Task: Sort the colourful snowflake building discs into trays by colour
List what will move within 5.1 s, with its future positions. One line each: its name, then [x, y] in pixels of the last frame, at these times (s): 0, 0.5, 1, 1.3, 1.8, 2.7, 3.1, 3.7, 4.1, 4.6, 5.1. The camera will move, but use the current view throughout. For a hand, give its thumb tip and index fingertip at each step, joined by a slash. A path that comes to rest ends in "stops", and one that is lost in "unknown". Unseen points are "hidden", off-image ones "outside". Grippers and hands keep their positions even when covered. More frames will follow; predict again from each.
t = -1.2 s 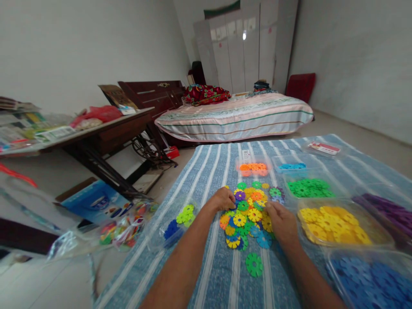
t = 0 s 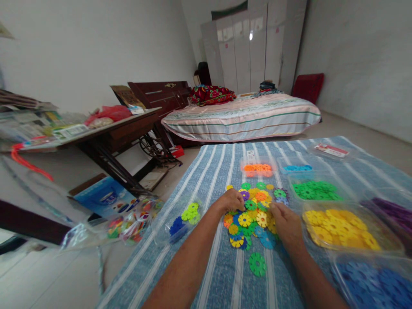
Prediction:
dark blue snowflake disc: hidden [209, 202] [173, 228] hidden hidden hidden hidden hidden hidden hidden hidden
purple snowflake disc: [245, 196] [245, 196] [245, 196] [245, 196] [245, 196] [283, 190] hidden hidden hidden hidden hidden
green snowflake disc: [250, 205] [250, 205] [250, 205] [250, 205] [250, 205] [250, 205] [250, 205] [250, 205] [260, 205] [260, 204] hidden
left hand: [244, 211]/[242, 209] [207, 204]/[205, 203] [173, 231]/[175, 227] [174, 220]/[178, 218] [238, 196]/[238, 194] [282, 187]/[281, 188] [333, 176]/[332, 177] [245, 201]/[245, 203] [254, 208]/[251, 205] [258, 200]/[255, 202] [260, 194]/[260, 195]

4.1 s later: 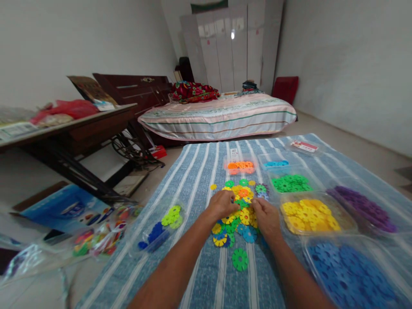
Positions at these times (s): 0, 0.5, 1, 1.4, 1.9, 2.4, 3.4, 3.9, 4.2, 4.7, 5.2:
left hand: [237, 207]/[235, 204] [241, 198]/[238, 201] [242, 193]/[242, 194] [232, 213]/[231, 212] [237, 215]/[236, 212] [235, 213]/[236, 211] [249, 198]/[248, 198] [235, 183]/[238, 185] [235, 186]/[240, 187] [266, 196]/[266, 195] [272, 203]/[277, 205]

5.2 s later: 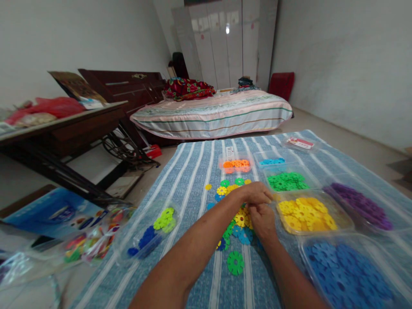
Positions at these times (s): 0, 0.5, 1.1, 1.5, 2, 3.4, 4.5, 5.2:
left hand: [268, 203]/[273, 204] [268, 202]/[270, 205] [269, 187]/[271, 189] [226, 193]/[232, 188] [226, 198]/[228, 193] [226, 195]/[227, 194] [219, 199]/[215, 194] [255, 182]/[257, 180]

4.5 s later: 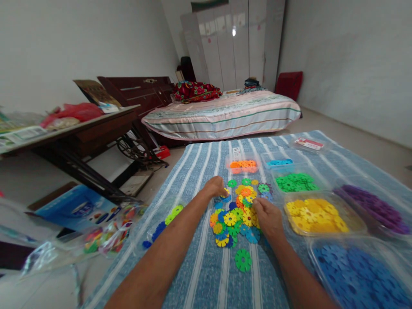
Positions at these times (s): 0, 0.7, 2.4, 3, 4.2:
orange snowflake disc: [215, 217] [215, 217] [215, 217] [213, 221] [235, 163]
left hand: [227, 197]/[222, 192] [263, 181]/[264, 179] [274, 202]/[276, 202] [209, 225]/[211, 224] [233, 161]/[233, 160]

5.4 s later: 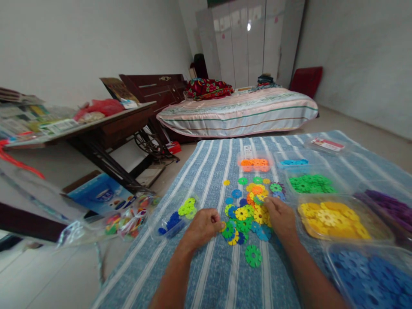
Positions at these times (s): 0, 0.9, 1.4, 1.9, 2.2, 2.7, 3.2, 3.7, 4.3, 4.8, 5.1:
yellow snowflake disc: [242, 214] [241, 212] [241, 214] [286, 203] hidden hidden hidden hidden hidden hidden hidden
green snowflake disc: [228, 230] [228, 230] [228, 230] [228, 230] [228, 230] [229, 230] [226, 228] [275, 186] hidden hidden hidden
left hand: [224, 225]/[220, 227] [240, 216]/[239, 212] [239, 214]/[237, 212] [278, 201]/[276, 199] [257, 198]/[259, 199] [231, 238]/[230, 227] [228, 228]/[227, 228] [273, 191]/[275, 185] [242, 223]/[240, 221] [244, 227]/[243, 224] [261, 200]/[259, 202]

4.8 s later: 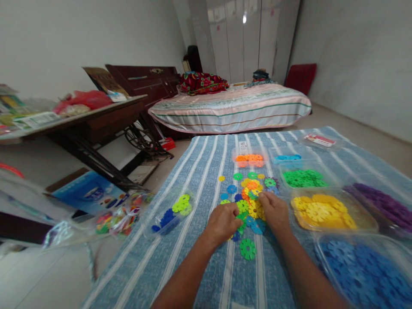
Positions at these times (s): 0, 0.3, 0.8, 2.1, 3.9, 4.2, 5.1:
lime snowflake disc: [243, 207] [243, 208] [243, 209] [187, 204] hidden hidden hidden
left hand: [239, 223]/[238, 220] [255, 196]/[253, 198] [246, 199]/[245, 199] [181, 199]/[185, 200] [288, 236]/[289, 236] [231, 233]/[230, 233] [294, 221]/[296, 221]

